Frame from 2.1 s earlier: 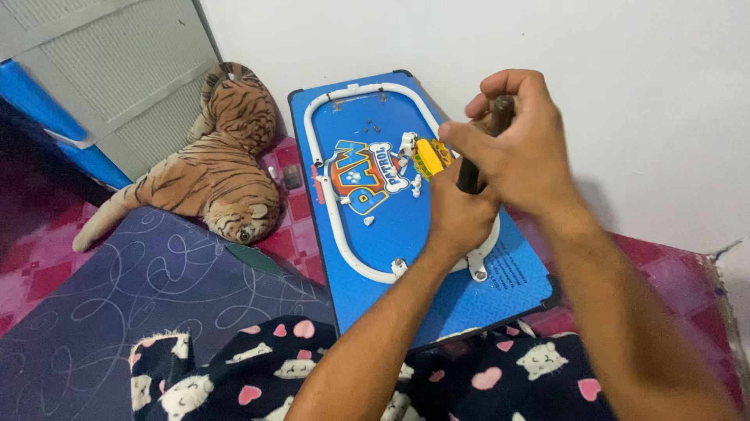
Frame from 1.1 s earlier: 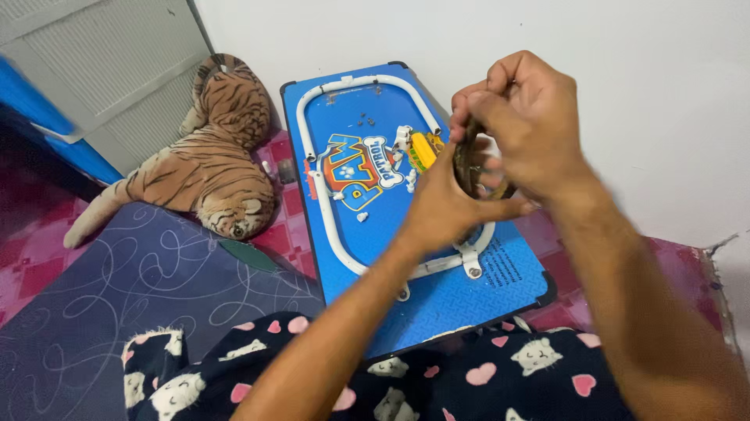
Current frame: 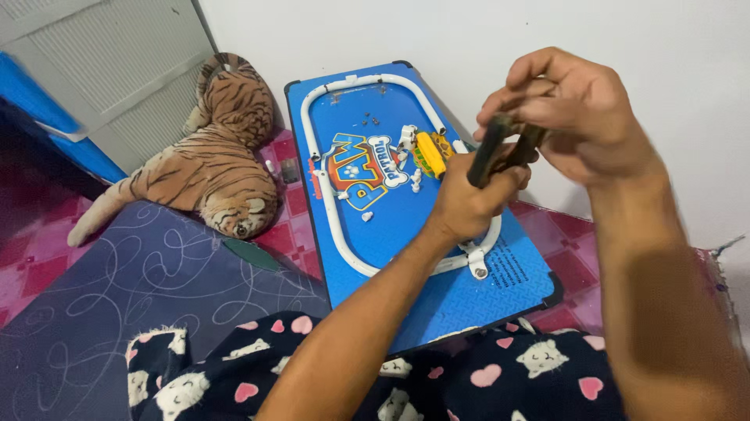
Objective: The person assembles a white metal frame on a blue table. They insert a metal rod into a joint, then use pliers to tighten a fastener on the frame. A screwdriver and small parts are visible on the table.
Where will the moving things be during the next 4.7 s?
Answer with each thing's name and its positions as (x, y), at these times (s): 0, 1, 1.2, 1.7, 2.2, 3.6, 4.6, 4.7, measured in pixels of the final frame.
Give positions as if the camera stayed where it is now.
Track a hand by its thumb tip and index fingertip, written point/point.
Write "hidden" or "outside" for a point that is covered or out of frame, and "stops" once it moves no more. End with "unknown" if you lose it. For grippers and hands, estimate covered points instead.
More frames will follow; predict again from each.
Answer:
rusty pliers with olive-yellow handles: (497, 158) (483, 191) (479, 188) (480, 184) (484, 125) (486, 165) (488, 174) (493, 170)
left hand: (521, 174)/(529, 166) (481, 192)/(511, 182) (475, 191)/(503, 180) (477, 193)/(496, 182) (519, 207)/(473, 139) (506, 186)/(499, 187) (521, 183)/(514, 178) (522, 185)/(513, 169)
right hand: (528, 107)/(511, 83) (503, 146)/(444, 115) (500, 150)/(435, 124) (490, 142)/(442, 114) (479, 117)/(471, 100) (455, 145)/(490, 85) (550, 154)/(460, 142) (564, 153)/(467, 153)

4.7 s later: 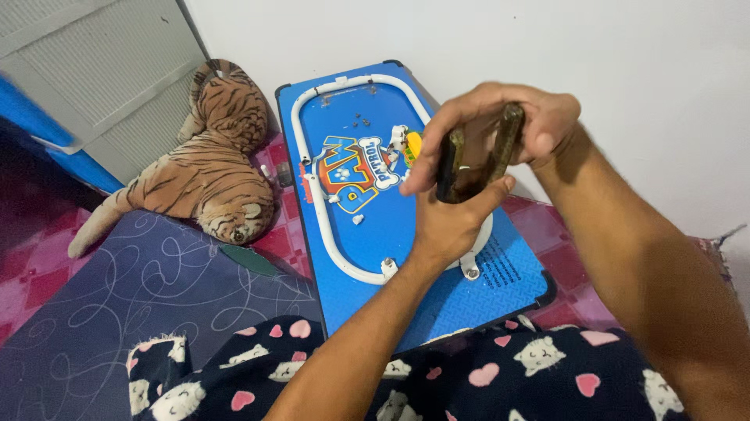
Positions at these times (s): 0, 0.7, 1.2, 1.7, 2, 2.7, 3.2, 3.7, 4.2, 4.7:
rusty pliers with olive-yellow handles: (475, 167) (466, 179) (470, 179) (463, 175) (456, 175) (464, 183) (463, 178) (512, 154) (547, 187) (519, 201)
left hand: (508, 181)/(498, 164) (504, 195)/(484, 200) (509, 206)/(490, 194) (503, 210)/(479, 197) (481, 224)/(472, 206) (422, 258)/(436, 248) (431, 269)/(441, 246) (430, 250)/(439, 244) (456, 245)/(455, 239) (448, 244)/(454, 241)
right hand: (542, 149)/(444, 152) (465, 145)/(424, 131) (485, 151)/(437, 127) (481, 127)/(446, 107) (467, 121)/(438, 104) (491, 146)/(451, 99) (475, 123)/(457, 92) (563, 96)/(550, 29) (629, 175)/(659, 139) (582, 193)/(619, 155)

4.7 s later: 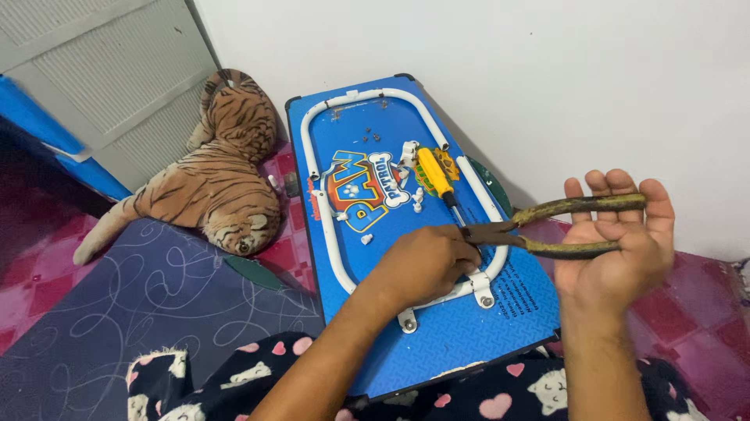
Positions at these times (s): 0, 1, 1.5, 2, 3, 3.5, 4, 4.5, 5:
rusty pliers with olive-yellow handles: (539, 228) (481, 202) (479, 212) (480, 215) (478, 208) (475, 215) (473, 215) (480, 217) (481, 223)
left hand: (464, 271)/(470, 267) (459, 255)/(465, 242) (458, 257)/(463, 245) (463, 258)/(466, 244) (458, 258)/(469, 239) (458, 257)/(464, 236) (458, 261)/(460, 247) (464, 263)/(468, 248) (460, 257)/(461, 238)
right hand: (608, 223)/(648, 184) (513, 149)/(494, 158) (518, 170)/(476, 162) (513, 184)/(446, 152) (500, 148)/(479, 120) (511, 169)/(450, 126) (497, 169)/(439, 152) (517, 180)/(466, 168) (490, 182)/(443, 157)

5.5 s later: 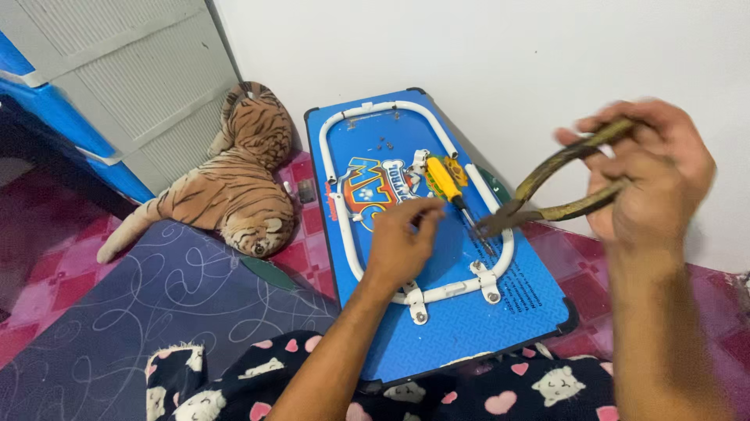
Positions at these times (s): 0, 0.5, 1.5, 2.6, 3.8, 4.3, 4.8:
rusty pliers with olive-yellow handles: (545, 193) (533, 237) (498, 243) (545, 269) (550, 266) (567, 250) (564, 252)
small white plastic piece: (381, 237) (381, 238) (461, 254) (474, 264) stops
left hand: (439, 211)/(444, 202) (380, 246)/(375, 232) (462, 260)/(462, 255) (474, 270)/(477, 257) (470, 269)/(472, 253) (480, 273)/(481, 261) (479, 274)/(481, 263)
right hand: (611, 154)/(628, 104) (594, 228)/(620, 213) (547, 280)/(532, 232) (615, 306)/(563, 240) (614, 297)/(560, 235) (618, 295)/(579, 228) (627, 287)/(632, 262)

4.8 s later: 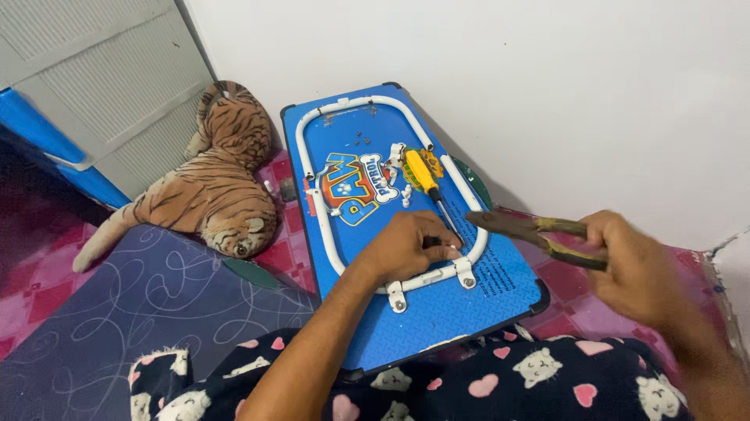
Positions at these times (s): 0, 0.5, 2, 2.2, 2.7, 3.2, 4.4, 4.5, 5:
rusty pliers with olive-yellow handles: (534, 234) (550, 251) (479, 253) (482, 257) (487, 232) (496, 234) (496, 213) (496, 226) (490, 222)
left hand: (453, 259)/(456, 248) (431, 249)/(440, 241) (437, 288)/(433, 273) (458, 297)/(450, 246) (545, 245)/(535, 225) (530, 241)/(537, 250) (535, 231)/(523, 231) (535, 236)/(533, 233) (538, 257)/(526, 220)
right hand: (593, 264)/(597, 240) (634, 250)/(592, 225) (518, 222)/(509, 194) (533, 206)/(524, 185) (505, 236)/(500, 199) (535, 208)/(482, 166) (489, 179)/(484, 147) (513, 186)/(487, 156) (498, 144)/(492, 129)

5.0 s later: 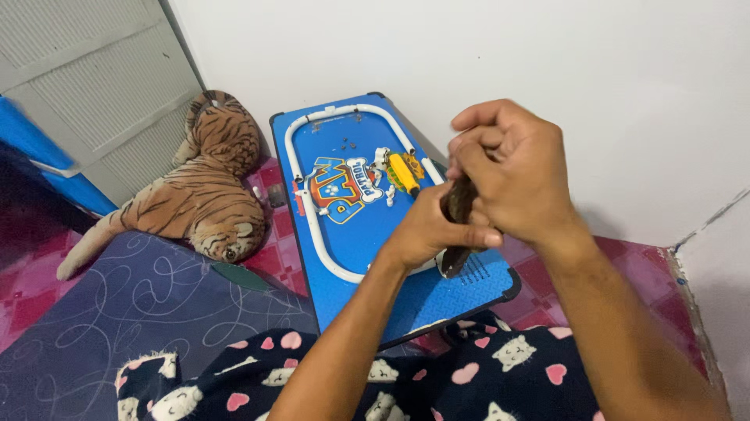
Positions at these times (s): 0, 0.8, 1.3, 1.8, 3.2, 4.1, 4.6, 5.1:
rusty pliers with olive-yellow handles: (459, 210) (466, 206) (462, 215) (485, 163) (488, 165) (466, 222) (478, 166) (458, 200)
left hand: (503, 241)/(493, 210) (505, 221)/(500, 210) (498, 236)/(492, 206) (521, 230)/(482, 181) (518, 229)/(484, 182) (488, 229)/(494, 216) (519, 232)/(492, 200) (494, 212)/(494, 219)
right hand: (462, 140)/(457, 127) (470, 160)/(462, 142) (450, 154)/(439, 150) (462, 141)/(458, 135) (463, 147)/(481, 125) (453, 169)/(436, 169) (454, 155)/(465, 141) (465, 162)/(460, 141)

